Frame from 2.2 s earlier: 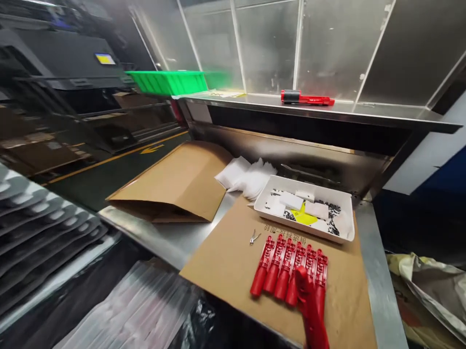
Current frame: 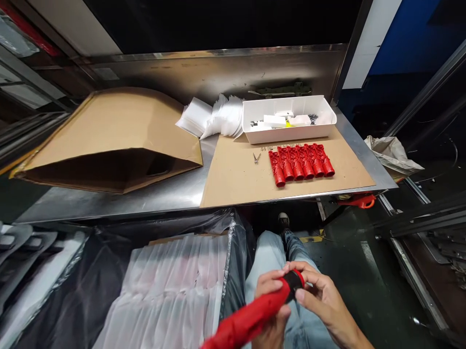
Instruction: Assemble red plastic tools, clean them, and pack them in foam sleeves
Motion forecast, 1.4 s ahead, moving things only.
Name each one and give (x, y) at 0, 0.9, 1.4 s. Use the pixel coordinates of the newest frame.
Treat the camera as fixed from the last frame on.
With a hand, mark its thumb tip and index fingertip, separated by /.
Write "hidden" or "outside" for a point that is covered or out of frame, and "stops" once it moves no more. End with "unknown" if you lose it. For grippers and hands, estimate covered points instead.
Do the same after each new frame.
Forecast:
red plastic tool with black collar: (253, 316) (265, 282) (244, 312)
left hand: (285, 313)/(278, 289) (264, 281)/(270, 267) (270, 280)/(261, 261)
right hand: (296, 294)/(284, 287) (289, 303)/(284, 299) (323, 291)/(320, 272)

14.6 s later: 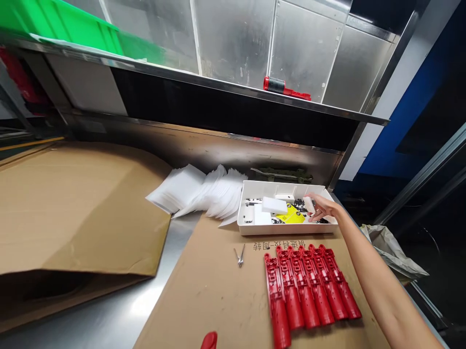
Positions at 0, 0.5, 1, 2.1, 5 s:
white cleaning sponge: (310, 206) (372, 325) hidden hidden hidden
right hand: (302, 198)/(302, 207) outside/(341, 290) unknown

